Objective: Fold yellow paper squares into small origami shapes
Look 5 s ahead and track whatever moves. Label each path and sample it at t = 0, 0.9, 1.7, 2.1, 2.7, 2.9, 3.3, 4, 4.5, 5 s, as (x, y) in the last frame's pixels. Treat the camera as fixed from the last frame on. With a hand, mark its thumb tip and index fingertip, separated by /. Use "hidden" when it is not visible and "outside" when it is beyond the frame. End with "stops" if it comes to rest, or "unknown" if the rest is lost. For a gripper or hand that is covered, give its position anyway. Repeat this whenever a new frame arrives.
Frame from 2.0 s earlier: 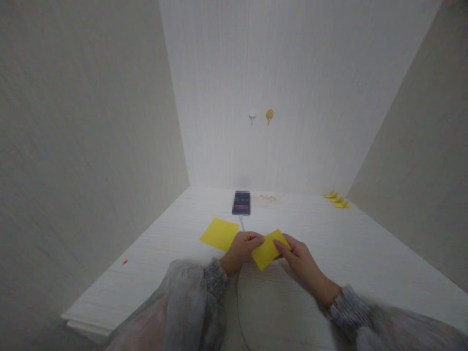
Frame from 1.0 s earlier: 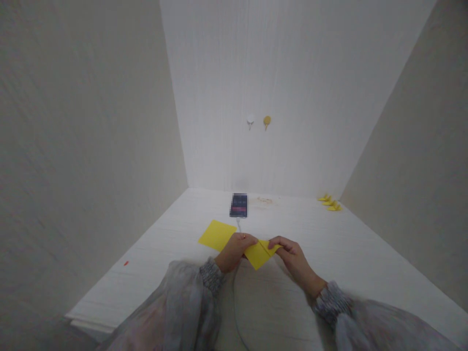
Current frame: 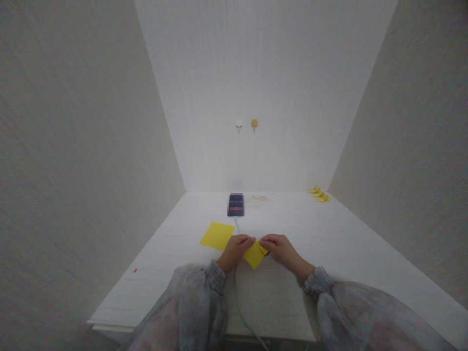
folded yellow paper: (255, 253) (254, 256) (251, 254) (249, 253) (253, 258) (253, 257) (252, 257) (253, 255) (259, 267) (259, 243)
left hand: (255, 239)/(255, 248) (258, 243)/(256, 246) (253, 242)/(253, 245) (249, 242)/(249, 244) (258, 246)/(257, 249) (259, 247)/(258, 249) (255, 247)/(254, 248) (255, 243)/(256, 246) (260, 252)/(260, 256) (256, 237)/(254, 238)
right hand: (261, 242)/(259, 247) (259, 244)/(260, 249) (262, 245)/(261, 249) (270, 241)/(268, 247) (258, 246)/(260, 249) (258, 247)/(260, 250) (265, 248)/(266, 251) (263, 244)/(264, 249) (264, 250)/(267, 253) (265, 247)/(260, 233)

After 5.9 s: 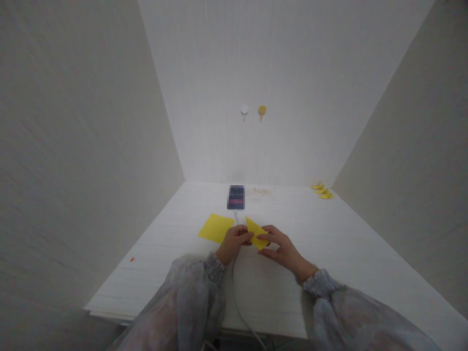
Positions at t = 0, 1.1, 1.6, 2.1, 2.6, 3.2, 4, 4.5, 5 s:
folded yellow paper: (257, 234) (266, 252) (270, 249) (262, 240) (260, 244) (259, 246) (260, 247) (259, 251) (259, 252)
left hand: (255, 234)/(254, 234) (259, 243)/(253, 233) (261, 247)/(263, 245) (260, 239)/(258, 238) (258, 235)/(259, 240) (256, 235)/(258, 240) (259, 235)/(259, 240) (259, 239)/(259, 242) (259, 241)/(259, 243)
right hand: (261, 252)/(257, 239) (263, 238)/(265, 245) (265, 238)/(264, 246) (267, 236)/(267, 226) (267, 237)/(262, 236) (267, 242)/(259, 237) (267, 242)/(260, 240) (262, 239)/(258, 242) (259, 242)/(259, 247)

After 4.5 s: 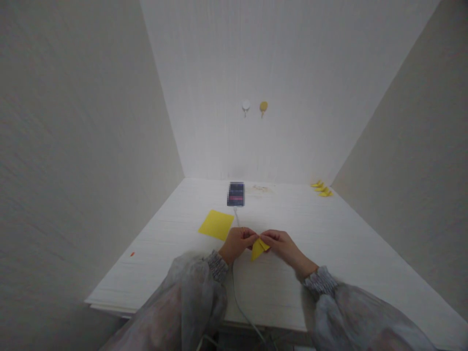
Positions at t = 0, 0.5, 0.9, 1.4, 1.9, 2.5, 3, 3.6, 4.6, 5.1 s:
folded yellow paper: (259, 248) (259, 249) (258, 249) (258, 248) (257, 247) (257, 245) (257, 251) (256, 245) (262, 233) (262, 236)
left hand: (260, 236)/(259, 239) (260, 237)/(259, 240) (261, 238)/(259, 240) (259, 238)/(258, 240) (258, 237)/(257, 240) (255, 235)/(254, 238) (260, 238)/(260, 243) (257, 232)/(256, 237) (257, 228)/(256, 222) (260, 230)/(260, 229)
right hand: (262, 236)/(259, 239) (259, 239)/(259, 243) (259, 238)/(259, 243) (261, 239)/(261, 243) (265, 240)/(265, 246) (275, 231)/(273, 237) (258, 242)/(259, 249) (267, 238)/(270, 247) (261, 232)/(260, 233) (259, 236)/(260, 235)

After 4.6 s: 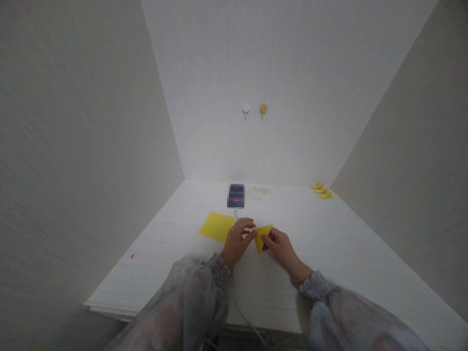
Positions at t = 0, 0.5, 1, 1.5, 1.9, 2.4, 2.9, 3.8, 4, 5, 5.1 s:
folded yellow paper: (262, 237) (262, 240) (261, 242) (259, 243) (261, 241) (259, 241) (263, 239) (268, 248) (268, 249) (261, 246) (260, 245)
left hand: (257, 232)/(256, 225) (260, 234)/(260, 233) (260, 235)/(259, 235) (261, 235)/(259, 236) (260, 233)/(261, 237) (260, 235)/(259, 236) (261, 237)/(255, 231) (260, 234)/(264, 237) (261, 238)/(265, 238) (259, 234)/(261, 234) (259, 234)/(261, 234)
right hand: (261, 235)/(260, 236) (259, 239)/(260, 239) (258, 242)/(260, 241) (260, 241)/(259, 240) (259, 242)/(260, 240) (260, 242)/(259, 239) (267, 237)/(263, 232) (269, 246)/(259, 238) (268, 247)/(260, 240) (262, 235)/(260, 234) (261, 235)/(260, 234)

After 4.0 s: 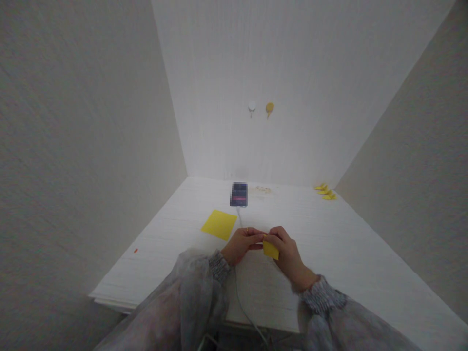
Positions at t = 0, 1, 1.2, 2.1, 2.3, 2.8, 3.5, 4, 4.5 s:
folded yellow paper: (270, 248) (263, 244) (262, 243) (261, 244) (261, 242) (262, 242) (267, 247) (263, 241) (263, 237)
left hand: (263, 236)/(266, 236) (261, 232)/(263, 232) (260, 232)/(262, 233) (260, 234)/(261, 235) (260, 233)/(260, 230) (261, 237)/(251, 226) (267, 246)/(255, 232) (263, 241)/(251, 231) (263, 236)/(251, 229)
right hand: (270, 246)/(261, 238) (263, 233)/(262, 232) (263, 234)/(261, 233) (264, 235)/(264, 237) (264, 234)/(264, 238) (267, 235)/(265, 239) (264, 235)/(264, 237) (265, 234)/(265, 241) (268, 233)/(267, 239)

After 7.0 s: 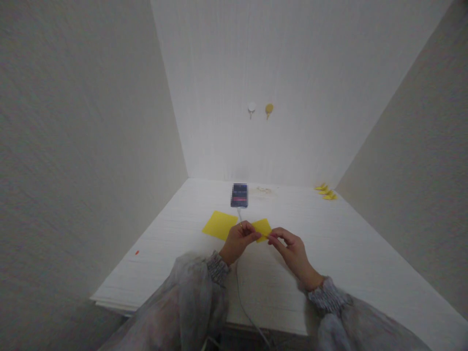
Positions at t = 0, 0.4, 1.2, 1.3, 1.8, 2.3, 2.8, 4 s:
left hand: (261, 234)/(254, 235) (260, 232)/(253, 233) (257, 228)/(252, 232) (257, 228)/(251, 232) (259, 233)/(253, 236) (262, 237)/(257, 230) (262, 236)/(256, 227) (258, 235)/(249, 224)
right hand: (270, 238)/(270, 239) (270, 237)/(271, 240) (268, 235)/(275, 235) (268, 235)/(277, 233) (265, 237)/(266, 235) (262, 241)/(261, 244) (266, 243)/(262, 245) (267, 239)/(266, 246)

